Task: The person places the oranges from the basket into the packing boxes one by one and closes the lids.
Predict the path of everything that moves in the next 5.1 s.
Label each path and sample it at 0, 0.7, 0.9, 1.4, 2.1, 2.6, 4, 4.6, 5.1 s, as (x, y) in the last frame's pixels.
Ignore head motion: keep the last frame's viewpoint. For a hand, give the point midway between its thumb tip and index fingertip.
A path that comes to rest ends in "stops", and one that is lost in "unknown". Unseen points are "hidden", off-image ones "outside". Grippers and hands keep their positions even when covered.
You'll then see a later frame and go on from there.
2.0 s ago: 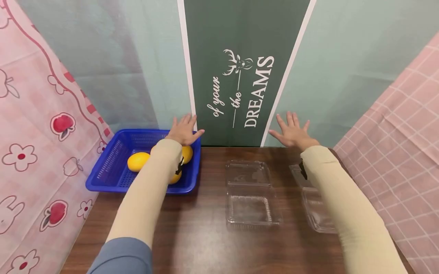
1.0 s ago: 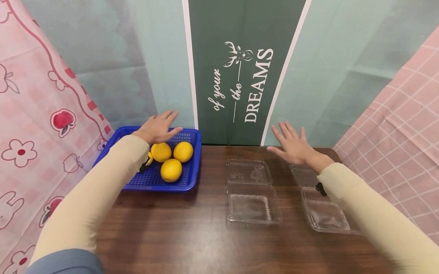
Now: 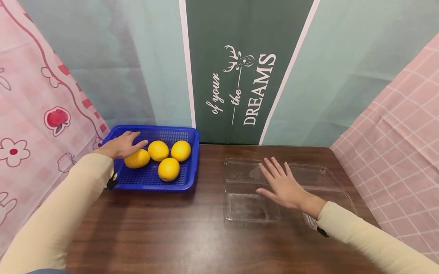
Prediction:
left hand: (145, 137) (142, 154) (139, 159) (140, 160) (138, 161) (140, 157) (140, 158) (138, 155) (137, 150)
right hand: (264, 178) (266, 201) (265, 202) (265, 207) (266, 207) stops

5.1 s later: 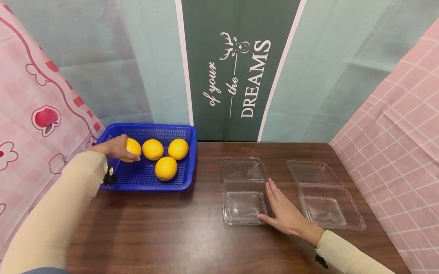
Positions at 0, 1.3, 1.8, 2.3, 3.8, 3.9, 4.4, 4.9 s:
orange: (130, 150) (143, 141) (158, 143) (178, 145) (240, 181) (242, 184) (248, 192) (252, 198)
left hand: (133, 150) (149, 142) (165, 145) (185, 147) (248, 184) (251, 187) (257, 195) (262, 201)

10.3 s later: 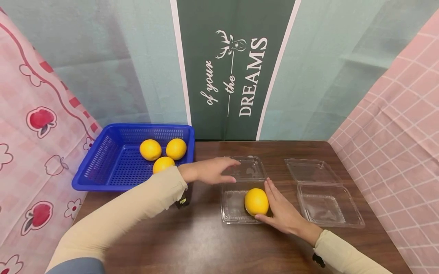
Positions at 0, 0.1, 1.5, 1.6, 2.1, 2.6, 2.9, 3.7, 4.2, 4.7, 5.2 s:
left hand: (242, 173) (241, 169) (189, 121) (186, 121) (170, 122) (159, 128) (154, 132) (154, 145) stops

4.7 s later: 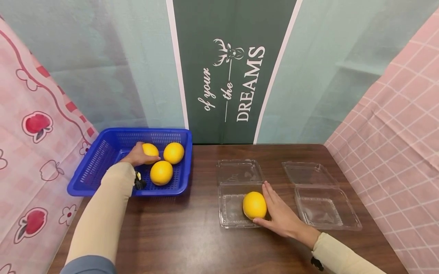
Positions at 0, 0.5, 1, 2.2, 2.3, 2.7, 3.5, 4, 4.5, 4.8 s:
orange: (149, 153) (149, 154) (147, 155) (141, 162) (142, 162) (141, 161) (147, 152) (150, 158) (162, 177) (173, 183)
left hand: (152, 151) (152, 151) (151, 153) (146, 155) (146, 155) (146, 154) (152, 148) (156, 152) (169, 167) (179, 172)

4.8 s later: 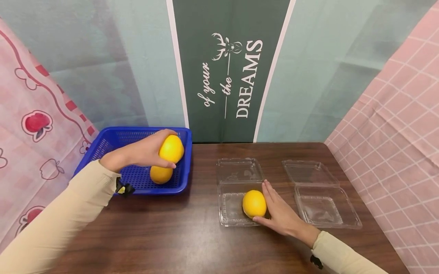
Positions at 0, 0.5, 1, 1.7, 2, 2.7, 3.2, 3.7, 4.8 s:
orange: (171, 150) (186, 153) (203, 156) (222, 178) (228, 186) (233, 196) stops
left hand: (178, 150) (195, 153) (212, 156) (232, 178) (238, 188) (244, 197) (244, 197) (244, 197) (223, 166)

